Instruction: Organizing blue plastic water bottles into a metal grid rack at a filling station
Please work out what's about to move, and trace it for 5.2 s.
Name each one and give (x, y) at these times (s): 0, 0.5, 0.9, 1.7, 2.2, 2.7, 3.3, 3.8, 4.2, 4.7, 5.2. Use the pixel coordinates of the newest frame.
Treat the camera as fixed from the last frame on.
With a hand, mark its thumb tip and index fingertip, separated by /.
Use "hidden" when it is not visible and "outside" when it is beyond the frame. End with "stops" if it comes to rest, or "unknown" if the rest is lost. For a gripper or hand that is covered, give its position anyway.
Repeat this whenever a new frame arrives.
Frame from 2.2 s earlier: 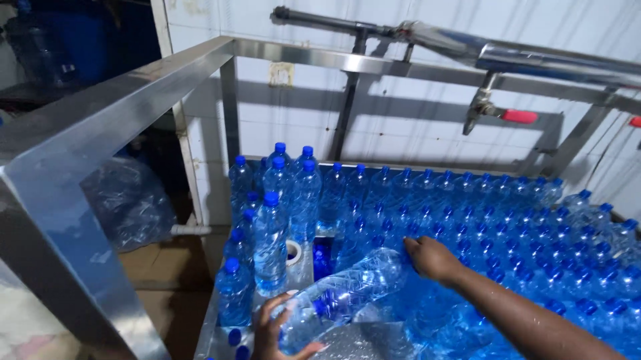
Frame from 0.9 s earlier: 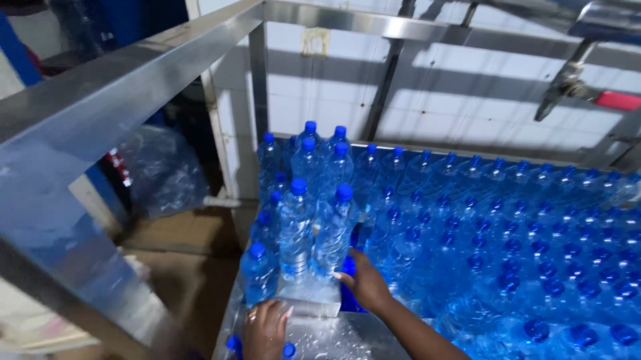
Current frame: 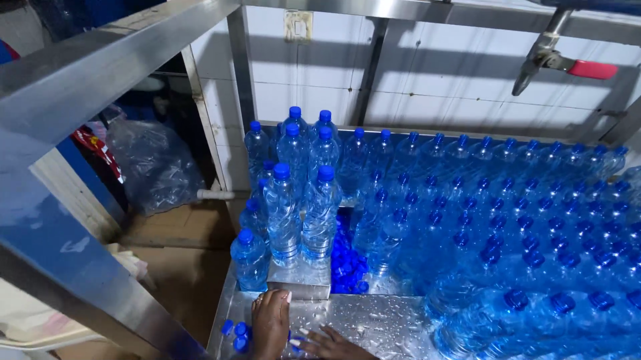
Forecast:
blue plastic water bottle: (389, 243) (389, 243) (389, 243) (389, 240) (389, 260) (368, 258) (333, 287) (308, 263) (273, 246) stops
blue bottle cap: (295, 343) (328, 327) (368, 310) hidden hidden (445, 243) (377, 225) (318, 211) (271, 199) (269, 196) (268, 202)
blue bottle cap: hidden hidden hidden hidden hidden hidden (297, 323) (297, 323) (297, 323) (298, 324) (366, 273)
left hand: (287, 298)/(291, 294) (293, 309)/(296, 302) (327, 317)/(330, 305) (324, 304)/(325, 302) (329, 281)/(358, 298) (306, 252)/(307, 242) (282, 265)/(288, 273) (289, 306)/(255, 270) (295, 274)/(255, 255) (292, 274)/(250, 252) (297, 277)/(244, 250)
right hand: outside/(295, 343) (326, 334)/(328, 323) (372, 304)/(364, 298) (381, 204)/(390, 209) (405, 227)/(393, 210) (447, 242)/(445, 221) (405, 260)/(415, 256) (365, 205)/(380, 235) (264, 207)/(289, 192) (297, 336)/(299, 320) (365, 253)/(363, 260)

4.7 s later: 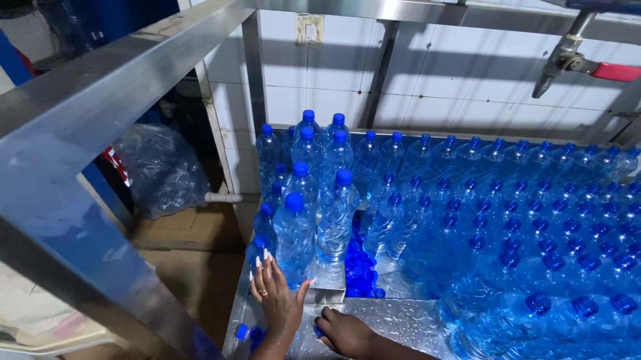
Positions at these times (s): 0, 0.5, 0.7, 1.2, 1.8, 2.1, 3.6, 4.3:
blue plastic water bottle: (384, 228) (384, 228) (389, 224) (382, 236) (416, 308) (429, 309) (332, 269) (332, 240)
blue bottle cap: (319, 329) (389, 278) hidden hidden hidden hidden (342, 228) (336, 200)
left hand: (312, 279)/(271, 258) (318, 282)/(266, 256) (321, 285)/(269, 254) (330, 311)/(303, 290) (348, 283)/(372, 287) (355, 286)/(353, 267) (339, 299)/(306, 280) (333, 285)/(315, 263)
right hand: (317, 341)/(319, 325) (385, 257)/(382, 265) (393, 198)/(400, 194) (387, 214)/(382, 203) (478, 263)/(457, 245) (515, 272)/(492, 241) (315, 221)/(335, 189) (328, 266)/(352, 233)

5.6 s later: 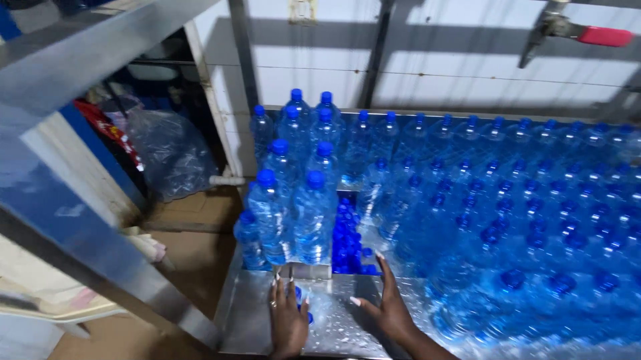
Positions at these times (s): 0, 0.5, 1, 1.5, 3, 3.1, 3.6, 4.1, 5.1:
blue plastic water bottle: (373, 190) (373, 190) (373, 190) (373, 190) (365, 187) (369, 172) (449, 230) (410, 283) (279, 297)
bunch of blue bottle caps: (299, 305) (391, 297) (400, 300) stops
left hand: (307, 298)/(291, 278) (383, 293)/(381, 276) (348, 298)/(357, 279) (362, 295)/(372, 285) (361, 264)/(368, 248) (346, 239)/(361, 239) (357, 217)/(366, 210) (325, 280)/(317, 246) (292, 329)/(264, 288)
right hand: (353, 300)/(380, 255) (392, 329)/(395, 301) (380, 333)/(364, 316) (359, 320)/(355, 301) (368, 166)/(368, 151) (376, 126)/(375, 148) (541, 165)/(499, 150) (492, 259)/(477, 220) (310, 256)/(335, 272)

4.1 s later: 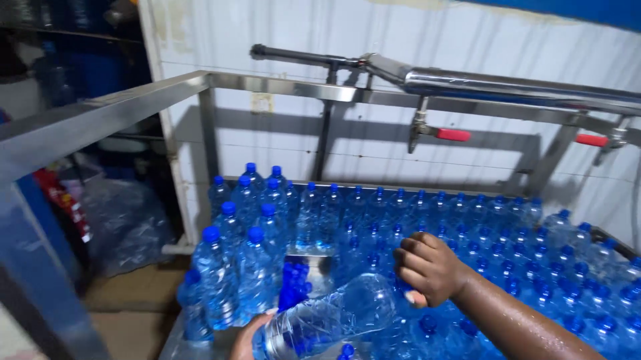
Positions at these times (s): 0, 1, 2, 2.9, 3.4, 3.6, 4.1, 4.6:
blue plastic water bottle: (335, 318) (233, 359) hidden (171, 318) stops
blue plastic water bottle: hidden (335, 270) (335, 270) (348, 279) (329, 303) (314, 338) (315, 328) (316, 322)
left hand: (275, 347)/(270, 311) outside unknown
right hand: (409, 300)/(401, 271) (260, 316)/(284, 334) (331, 320)/(333, 330) (356, 274)/(352, 266) (334, 264)/(326, 261) (310, 298)/(312, 298) (319, 294)/(327, 290) (308, 285)/(300, 283)

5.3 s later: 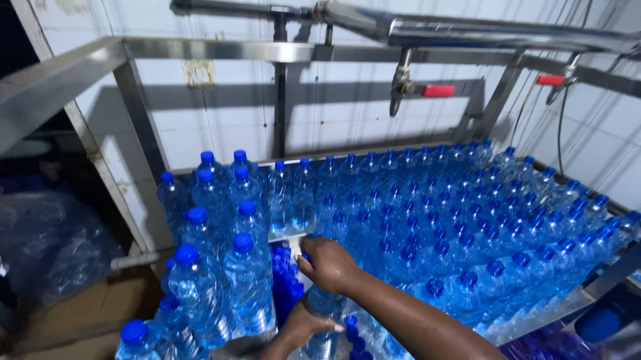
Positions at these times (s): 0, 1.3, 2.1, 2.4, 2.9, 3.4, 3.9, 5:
blue plastic water bottle: (324, 315) (374, 284) (375, 351) outside outside outside stops
left hand: (343, 327)/(337, 302) (297, 294)/(300, 277) outside/(283, 347) outside outside outside outside/(360, 355) (305, 301)/(311, 295)
right hand: (295, 261)/(302, 256) (429, 215)/(406, 218) (411, 296)/(396, 267) (324, 267)/(344, 279) outside (274, 359)/(276, 343) outside/(368, 354) (324, 216)/(328, 215)

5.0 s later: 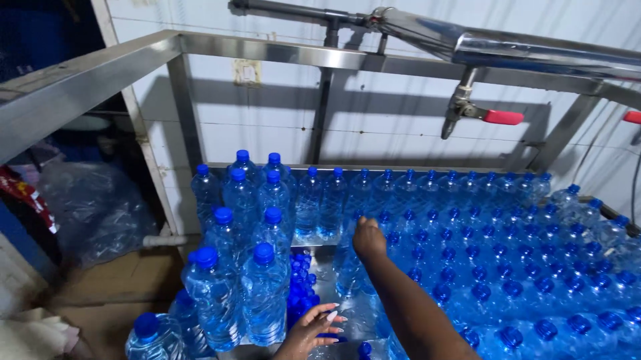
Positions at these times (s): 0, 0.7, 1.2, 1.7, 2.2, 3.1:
blue plastic water bottle: (351, 262) (353, 285) (365, 308) (336, 342) outside outside
left hand: (330, 312)/(336, 307) (306, 310)/(336, 316) (309, 326)/(314, 316) outside outside outside
right hand: (358, 228)/(362, 226) (372, 236)/(365, 223) (437, 259)/(420, 237) (415, 299)/(403, 285) (258, 357)/(265, 355) outside

